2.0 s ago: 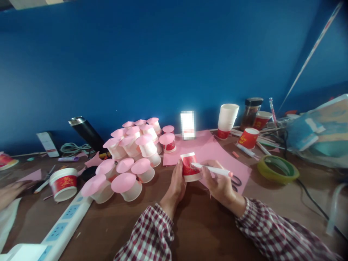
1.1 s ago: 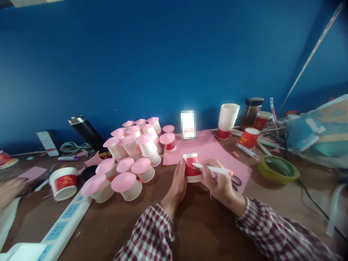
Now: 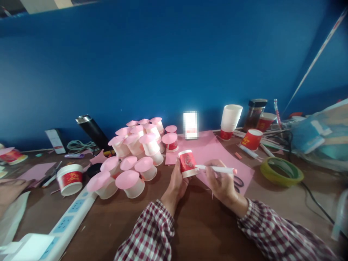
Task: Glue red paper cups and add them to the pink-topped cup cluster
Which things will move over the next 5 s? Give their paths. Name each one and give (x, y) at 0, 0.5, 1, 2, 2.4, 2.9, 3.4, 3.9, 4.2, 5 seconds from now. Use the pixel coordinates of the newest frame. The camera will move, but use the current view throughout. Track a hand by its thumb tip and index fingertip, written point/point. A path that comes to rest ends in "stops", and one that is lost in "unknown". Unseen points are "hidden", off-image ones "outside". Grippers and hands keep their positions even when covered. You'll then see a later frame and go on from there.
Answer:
white glue pen: (217, 169) (216, 170) (216, 170) (215, 169) (218, 169) (217, 169) (220, 168) (211, 165) stops
left hand: (180, 156)/(188, 160) (182, 157)/(186, 163) (187, 160)/(188, 161) (183, 155)/(189, 162) (179, 155)/(187, 161) (181, 155)/(188, 162) (181, 156)/(189, 159) (181, 157)/(186, 159) (181, 157)/(186, 158) (190, 162)/(185, 156)
right hand: (209, 166)/(204, 169) (207, 167)/(204, 170) (206, 167)/(204, 170) (206, 167)/(204, 171) (209, 165)/(206, 169) (207, 166)/(205, 170) (212, 163)/(204, 158) (207, 163)/(202, 157) (206, 163)/(203, 156) (203, 162)/(202, 154)

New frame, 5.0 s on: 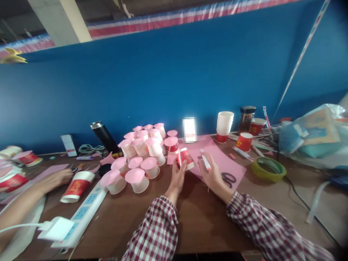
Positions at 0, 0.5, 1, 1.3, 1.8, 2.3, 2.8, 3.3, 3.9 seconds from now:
red and white paper cup: (185, 159) (187, 165) (188, 166) (188, 166) (194, 164) (190, 164) (187, 165) stops
white glue pen: (206, 161) (205, 165) (206, 166) (205, 167) (210, 165) (208, 166) (204, 168) stops
left hand: (188, 160)/(184, 156) (196, 171)/(182, 162) (196, 171)/(184, 163) (196, 172)/(185, 161) (193, 171)/(185, 160) (197, 171)/(182, 161) (193, 171)/(176, 160) (191, 169)/(183, 162) (182, 165)/(183, 162)
right hand: (199, 160)/(199, 153) (201, 163)/(200, 156) (197, 166)/(199, 158) (195, 168)/(197, 159) (201, 163)/(203, 155) (199, 164)/(199, 156) (193, 170)/(195, 160) stops

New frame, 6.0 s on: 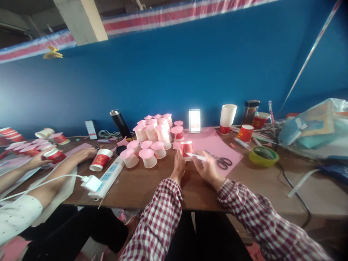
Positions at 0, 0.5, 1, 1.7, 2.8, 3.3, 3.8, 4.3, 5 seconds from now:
white glue pen: (197, 156) (198, 156) (198, 157) (198, 157) (199, 157) (200, 157) (200, 156) (203, 154) (205, 152)
right hand: (194, 156)/(192, 157) (194, 156)/(191, 156) (194, 156)/(192, 157) (194, 156)/(192, 157) (194, 157)/(192, 158) (195, 155)/(193, 157) (196, 154)/(194, 157) (197, 153)/(195, 156) (200, 151)/(199, 153)

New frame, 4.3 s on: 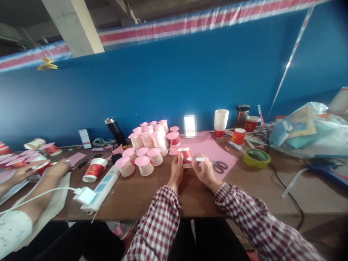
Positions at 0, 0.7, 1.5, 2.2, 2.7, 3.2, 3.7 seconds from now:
white glue pen: (198, 159) (201, 156) (206, 154) (202, 156) stops
right hand: (193, 158)/(192, 161) (196, 156)/(195, 158) (201, 152)/(199, 153) (197, 155)/(194, 155) stops

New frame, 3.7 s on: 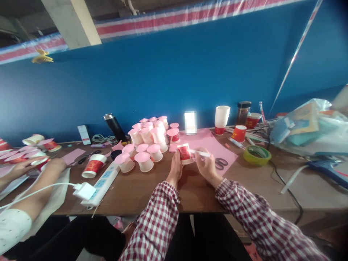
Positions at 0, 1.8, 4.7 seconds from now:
red and white paper cup: (185, 154) (185, 152) (181, 148)
white glue pen: (201, 153) (196, 153) (190, 141)
left hand: (178, 148)/(187, 151) (179, 149)/(184, 148) (173, 141)/(184, 147)
right hand: (196, 152)/(194, 153) (188, 158)/(190, 147) (189, 144)/(190, 145)

